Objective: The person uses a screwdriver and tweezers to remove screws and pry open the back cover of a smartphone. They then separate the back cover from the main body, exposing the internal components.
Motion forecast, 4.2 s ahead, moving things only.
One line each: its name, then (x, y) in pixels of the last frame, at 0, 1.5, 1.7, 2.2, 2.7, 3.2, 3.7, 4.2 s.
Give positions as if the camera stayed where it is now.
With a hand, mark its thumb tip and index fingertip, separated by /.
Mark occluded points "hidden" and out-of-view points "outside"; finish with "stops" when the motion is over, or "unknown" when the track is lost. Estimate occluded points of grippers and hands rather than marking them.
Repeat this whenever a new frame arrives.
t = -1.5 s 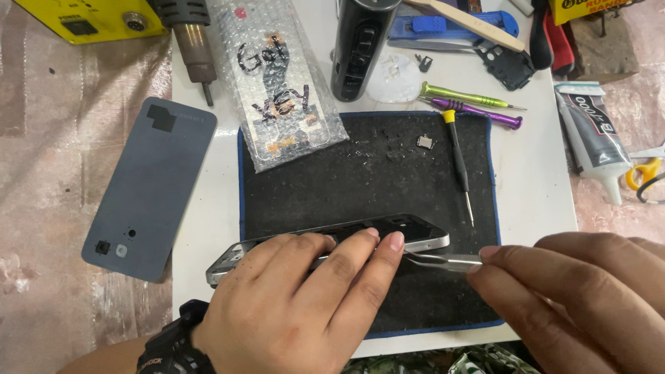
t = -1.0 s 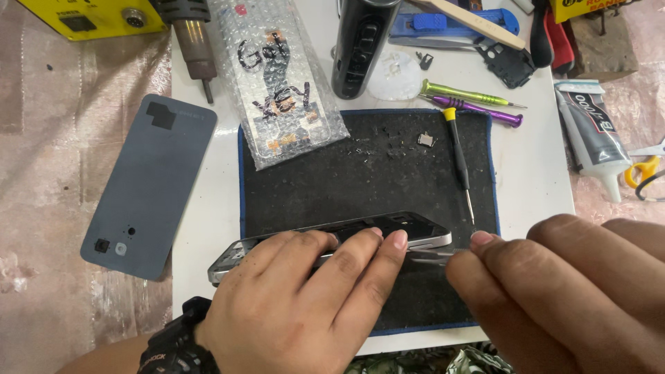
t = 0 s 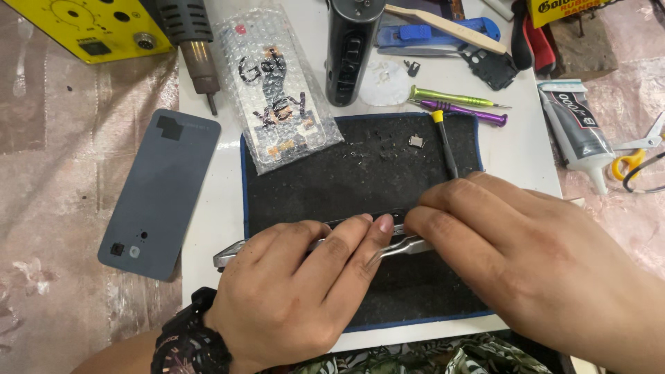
curved metal tweezers: (416, 245) (416, 266) (401, 268) (409, 265) (416, 254) (425, 256) (475, 239) (430, 98)
silver-edged phone back frame: (322, 242) (322, 237) (321, 238) (323, 238) (325, 245) (321, 239) (320, 227) (320, 233)
left hand: (366, 253)/(383, 218) (356, 249)/(382, 214) (361, 250)/(384, 216) (364, 249)/(387, 214) (361, 253)/(387, 218) (364, 253)/(380, 216) (354, 243)/(379, 201) (357, 246)/(379, 206)
right hand: (454, 260)/(419, 216) (457, 270)/(411, 216) (452, 277)/(414, 216) (446, 275)/(413, 216) (449, 257)/(430, 227) (446, 248)/(405, 214) (473, 207)/(422, 168) (413, 115)/(409, 92)

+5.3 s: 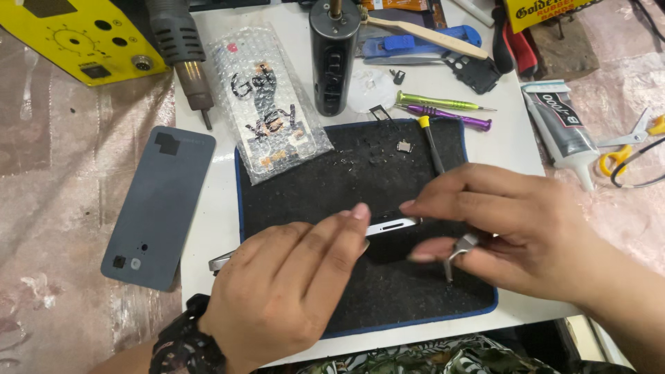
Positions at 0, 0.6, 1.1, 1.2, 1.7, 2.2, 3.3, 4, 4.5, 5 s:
curved metal tweezers: (468, 243) (431, 244) (360, 247) (350, 247) (423, 220) (541, 139) (494, 144) (506, 132) (498, 132) (495, 150)
smartphone main body: (327, 231) (335, 231) (332, 231) (331, 231) (330, 246) (323, 227) (342, 239) (348, 243) stops
silver-edged phone back frame: (332, 240) (335, 244) (333, 242) (332, 242) (330, 239) (323, 245) (348, 237) (355, 238) (347, 208) (350, 188)
left hand: (350, 253)/(357, 208) (348, 257)/(316, 245) (345, 259)/(310, 247) (344, 260)/(311, 244) (350, 258)/(301, 256) (343, 256)/(301, 252) (363, 306)/(340, 282) (314, 297)/(316, 200) (288, 218)/(312, 180) (290, 192)/(310, 185)
right hand: (429, 253)/(417, 211) (420, 254)/(395, 226) (385, 269)/(367, 234) (378, 269)/(376, 233) (440, 243)/(420, 209) (517, 151)/(516, 111) (489, 151)/(487, 125) (496, 138)/(503, 113) (492, 141)/(499, 116) (481, 153)/(486, 137)

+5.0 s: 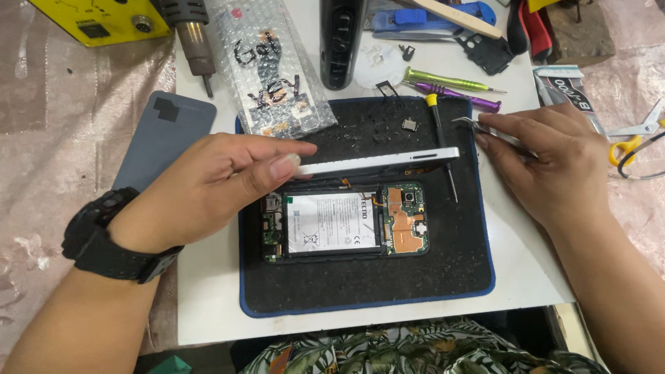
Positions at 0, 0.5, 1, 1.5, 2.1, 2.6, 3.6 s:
curved metal tweezers: (501, 137) (485, 130) (523, 146) (431, 216) (432, 220) (428, 225) (424, 223)
right hand: (486, 140)/(492, 124) (490, 180)/(491, 162) (532, 169)/(533, 148) (482, 244)/(442, 217) (467, 242)/(437, 222) (453, 246)/(438, 217) (436, 237)/(437, 218)

